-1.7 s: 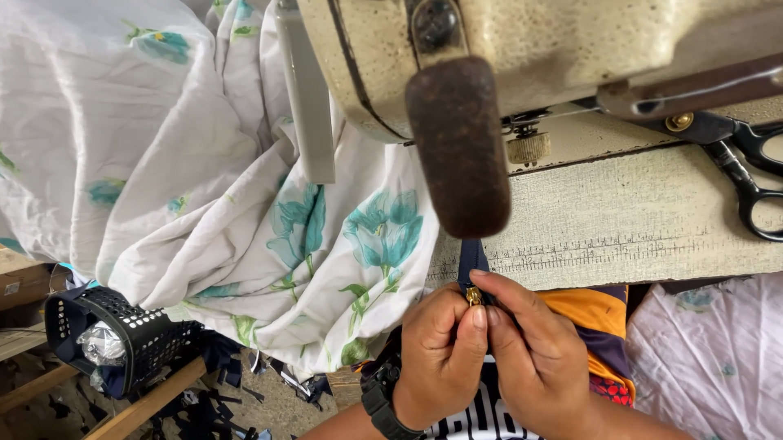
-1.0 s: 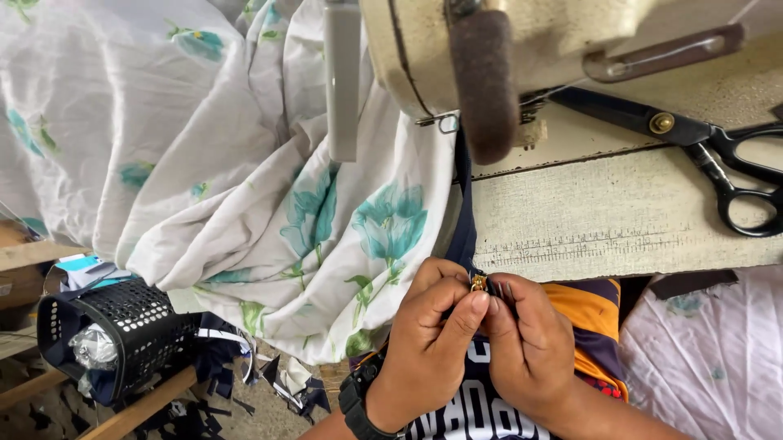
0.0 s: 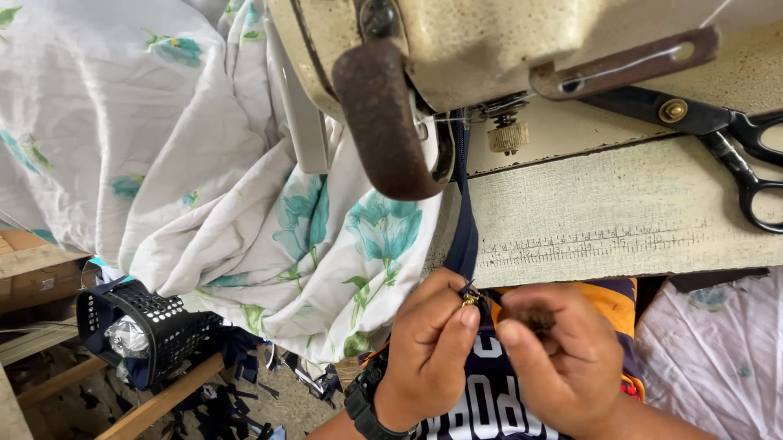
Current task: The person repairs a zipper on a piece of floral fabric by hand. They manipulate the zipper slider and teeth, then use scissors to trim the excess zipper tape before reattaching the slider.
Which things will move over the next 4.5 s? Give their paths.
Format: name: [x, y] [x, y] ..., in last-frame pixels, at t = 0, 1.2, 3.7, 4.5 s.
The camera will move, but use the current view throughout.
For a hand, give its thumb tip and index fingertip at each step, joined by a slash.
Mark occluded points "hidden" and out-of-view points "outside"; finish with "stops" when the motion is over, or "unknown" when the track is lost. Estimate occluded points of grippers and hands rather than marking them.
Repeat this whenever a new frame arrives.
navy blue zipper tape: [464, 232] [457, 237] [439, 221] [435, 233]
gold zipper slider: [470, 298] [442, 278] [478, 348] [428, 307]
silver fork: [533, 321] [529, 210] [532, 184] [532, 184]
left hand: [469, 310]/[448, 346] [436, 289]/[450, 329] [450, 296]/[453, 246] [424, 308]/[432, 297]
right hand: [512, 321]/[508, 302] [535, 226]/[529, 190] [516, 369]/[482, 297] [462, 321]/[453, 307]

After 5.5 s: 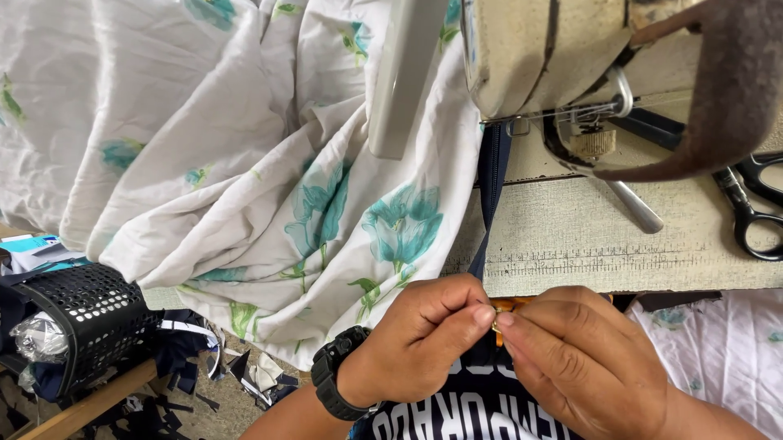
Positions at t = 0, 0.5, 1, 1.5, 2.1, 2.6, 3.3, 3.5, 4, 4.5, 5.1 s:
navy blue zipper tape: [486, 232] [482, 228] [481, 219] [472, 254] [508, 286] [489, 278] [500, 271] [489, 268] [501, 275] [483, 266] [476, 293]
gold zipper slider: [497, 320] [465, 338] hidden hidden [516, 401] [479, 409] [490, 371] [480, 375] [483, 388] [473, 370] [464, 393]
left hand: [486, 305]/[477, 333] [460, 282]/[456, 306] [474, 294]/[450, 308] [529, 432]/[518, 416] [518, 437]/[514, 431] [487, 432]/outside [480, 432]/outside [482, 439]/outside [477, 427]/outside [475, 416]/[453, 421] [463, 437]/outside
right hand: [515, 345]/[504, 320] [489, 353]/[481, 341] [491, 337]/[492, 324] [556, 409]/[560, 384] outside [502, 433]/[495, 416] outside outside outside [485, 402]/[487, 409] [484, 417]/[482, 430]

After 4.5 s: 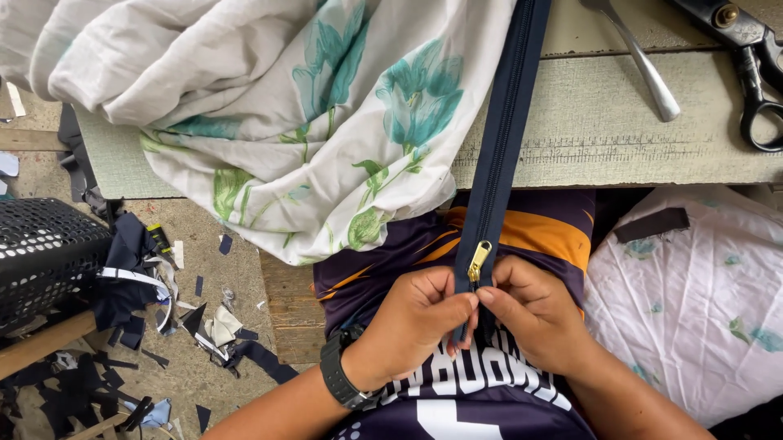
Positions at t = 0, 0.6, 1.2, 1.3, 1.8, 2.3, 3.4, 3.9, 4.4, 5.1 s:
gold zipper slider: [477, 262] [473, 275] [480, 273] [487, 274] [468, 287] [474, 286] [474, 248] [472, 246] [487, 242] [489, 240]
left hand: [479, 303]/[457, 308] [474, 311]/[484, 326] [478, 314]/[490, 323] [478, 316]/[465, 327] [461, 312]/[442, 328] [461, 320]/[441, 337] [450, 313]/[429, 335] [451, 309]/[431, 336] [456, 311]/[435, 342] [481, 261]/[464, 281]
right hand: [488, 291]/[488, 302] [491, 299]/[486, 315] [490, 298]/[482, 316] [493, 299]/[487, 314] [479, 300]/[481, 283] [498, 286]/[494, 285] [493, 261]/[488, 251] [488, 255]/[484, 245] [483, 289]/[484, 306] [497, 248]/[497, 220]

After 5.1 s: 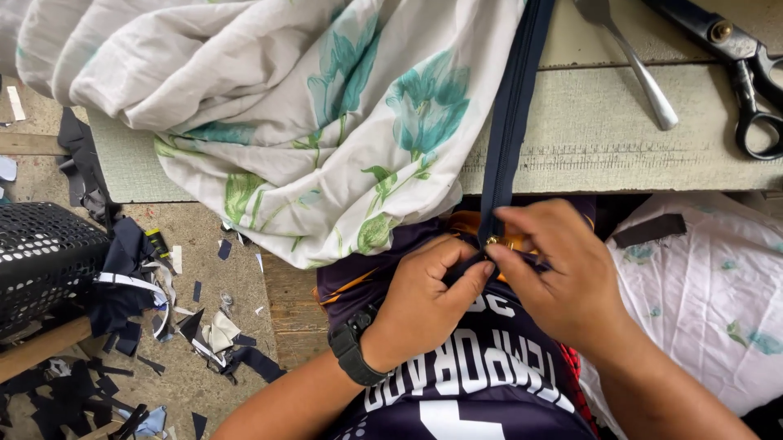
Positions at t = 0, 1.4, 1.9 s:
gold zipper slider: [492, 242] [523, 81] [501, 211]
left hand: [485, 262]/[469, 282] [483, 291]/[473, 321] [485, 289]/[479, 319]
right hand: [500, 250]/[500, 223] [542, 79]/[543, 83] [507, 221]/[508, 216]

